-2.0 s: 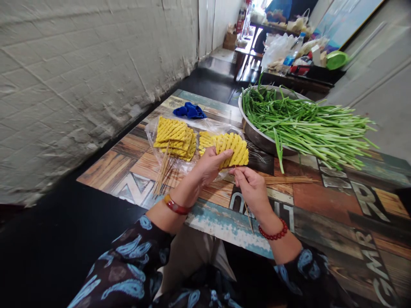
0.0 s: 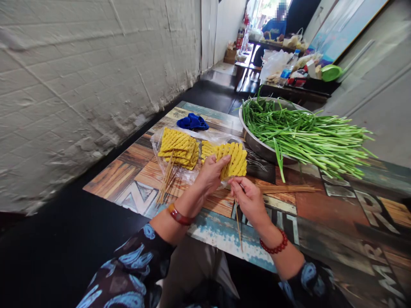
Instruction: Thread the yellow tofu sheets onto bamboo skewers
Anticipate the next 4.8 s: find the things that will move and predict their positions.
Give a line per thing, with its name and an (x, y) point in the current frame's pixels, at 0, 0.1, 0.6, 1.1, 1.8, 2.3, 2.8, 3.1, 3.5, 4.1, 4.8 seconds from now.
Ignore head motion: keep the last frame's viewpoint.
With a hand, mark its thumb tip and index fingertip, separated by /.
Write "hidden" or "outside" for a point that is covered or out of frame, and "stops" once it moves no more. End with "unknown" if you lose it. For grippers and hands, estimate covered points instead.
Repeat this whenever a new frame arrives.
scored yellow tofu sheet: (232, 160) (232, 160) (233, 160) (233, 161) (227, 160) (226, 160) (227, 160) (226, 160) stops
left hand: (235, 157)/(236, 156) (236, 157)/(236, 156) (237, 158)/(237, 158) (236, 157)/(235, 157) (229, 153)/(225, 150) (228, 152)/(224, 149) (228, 152)/(224, 149) (228, 152)/(224, 150) (229, 152)/(225, 150) (227, 151)/(226, 150) (223, 150)/(223, 149)
right hand: (232, 182)/(227, 185) (232, 181)/(228, 184) (232, 179)/(227, 183) (231, 179)/(227, 184) (228, 184)/(223, 186) stops

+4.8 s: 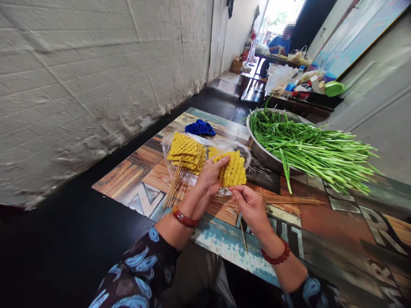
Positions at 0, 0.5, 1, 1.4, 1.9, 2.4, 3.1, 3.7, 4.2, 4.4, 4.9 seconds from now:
scored yellow tofu sheet: (232, 169) (232, 169) (233, 169) (232, 169) (232, 168) (233, 169) (234, 168) (237, 169) (236, 169) (233, 165) (237, 161)
bamboo skewer: (241, 222) (241, 222) (240, 221) (240, 221) (242, 221) (240, 220) (238, 216) (241, 216) (242, 214) (243, 210) (250, 205)
left hand: (233, 157)/(232, 156) (230, 157)/(229, 156) (232, 157)/(231, 156) (231, 157)/(227, 157) (230, 157)/(227, 156) (232, 157)/(229, 157) (234, 157)/(230, 157) (237, 159)/(232, 158) (236, 158)/(232, 158) (227, 151)/(228, 154) (221, 146)/(233, 155)
right hand: (233, 190)/(228, 191) (233, 191)/(228, 191) (233, 188)/(229, 192) (232, 190)/(228, 191) (234, 192)/(229, 186) (232, 188)/(230, 191) (231, 184)/(232, 193) (232, 183)/(235, 190) (232, 183)/(233, 188) (233, 190)/(230, 192) (243, 187)/(239, 189)

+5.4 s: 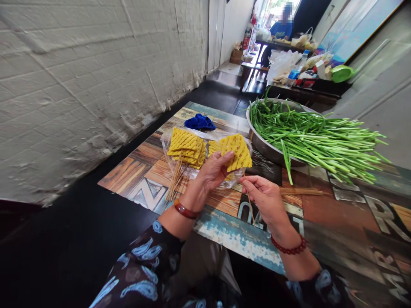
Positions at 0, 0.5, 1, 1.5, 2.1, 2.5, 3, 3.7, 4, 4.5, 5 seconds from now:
scored yellow tofu sheet: (235, 152) (233, 155) (233, 156) (233, 157) (231, 160) (233, 162) (228, 159) (209, 163) (182, 156) (155, 142) (144, 148)
bamboo skewer: (249, 197) (243, 201) (244, 199) (242, 201) (242, 204) (242, 205) (242, 201) (239, 218) (213, 211) (187, 191) (180, 184)
clear plastic bag: (206, 155) (206, 155) (206, 155) (206, 155) (206, 155) (206, 155) (206, 155) (206, 155) (212, 162) (202, 156) (195, 156)
left hand: (234, 151)/(236, 149) (240, 155)/(236, 153) (233, 148)/(235, 149) (238, 155)/(234, 153) (232, 150)/(230, 151) (233, 152)/(231, 152) (225, 146)/(226, 150) (161, 159)/(162, 147) (169, 140)/(168, 130) (153, 127)/(154, 127) (155, 124)/(154, 126)
right hand: (241, 180)/(238, 181) (235, 181)/(235, 187) (235, 181)/(235, 187) (233, 182)/(234, 190) (232, 185)/(232, 190) (232, 184)/(232, 190) (234, 187)/(233, 188) (227, 197)/(225, 192) (193, 184)/(198, 180) (166, 168)/(177, 166) (157, 166)/(168, 165)

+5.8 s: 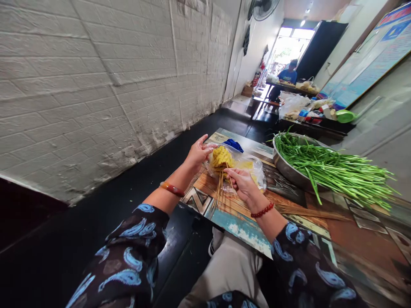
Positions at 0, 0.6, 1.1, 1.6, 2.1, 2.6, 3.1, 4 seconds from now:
scored yellow tofu sheet: (222, 157) (223, 158) (223, 158) (223, 158) (223, 159) (223, 159) (227, 161) (236, 165)
bamboo skewer: (231, 180) (225, 183) (223, 185) (220, 187) (225, 187) (229, 188) hidden hidden
bunch of skewered yellow tofu sheets: (222, 163) (222, 163) (222, 163) (223, 165) (222, 165) (222, 165) (227, 167) (235, 170)
left hand: (215, 149)/(207, 135) (215, 149)/(210, 140) (215, 168)/(214, 169) (213, 160)/(212, 165) (215, 161)/(214, 166) (215, 161)/(215, 157) (211, 155)/(212, 155) (225, 158)/(224, 156)
right hand: (224, 168)/(227, 173) (223, 175)/(227, 178) (219, 172)/(220, 181) (217, 175)/(216, 180) (220, 178)/(218, 184) (221, 181)/(227, 187) unknown

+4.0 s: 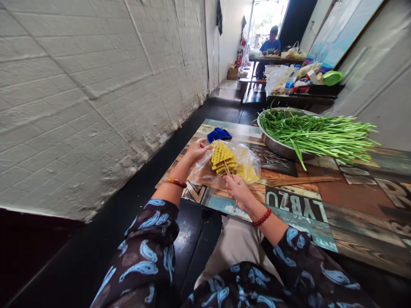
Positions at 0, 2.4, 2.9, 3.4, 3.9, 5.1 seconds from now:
right hand: (223, 176)/(226, 180) (229, 177)/(229, 181) (219, 176)/(222, 184) (251, 167)/(248, 160) (265, 150)/(258, 142) (243, 164)/(244, 165)

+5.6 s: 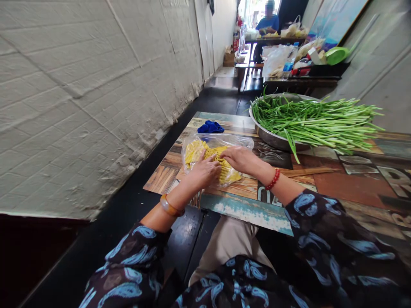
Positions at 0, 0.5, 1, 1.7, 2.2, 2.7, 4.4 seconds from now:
loose yellow tofu sheets: (228, 167) (226, 163) (223, 150) (222, 171) (222, 175) (223, 178) (227, 152)
left hand: (218, 174)/(219, 175) (217, 175)/(216, 175) (227, 194)/(230, 185) (223, 195)/(226, 194) (223, 196)/(226, 195) (224, 196)/(225, 198) (200, 156)/(192, 144)
right hand: (225, 157)/(222, 158) (226, 153)/(224, 148) (230, 143)/(227, 142) (228, 167)/(223, 163) (228, 169)/(227, 167) (229, 174)/(232, 172) (230, 149)/(228, 149)

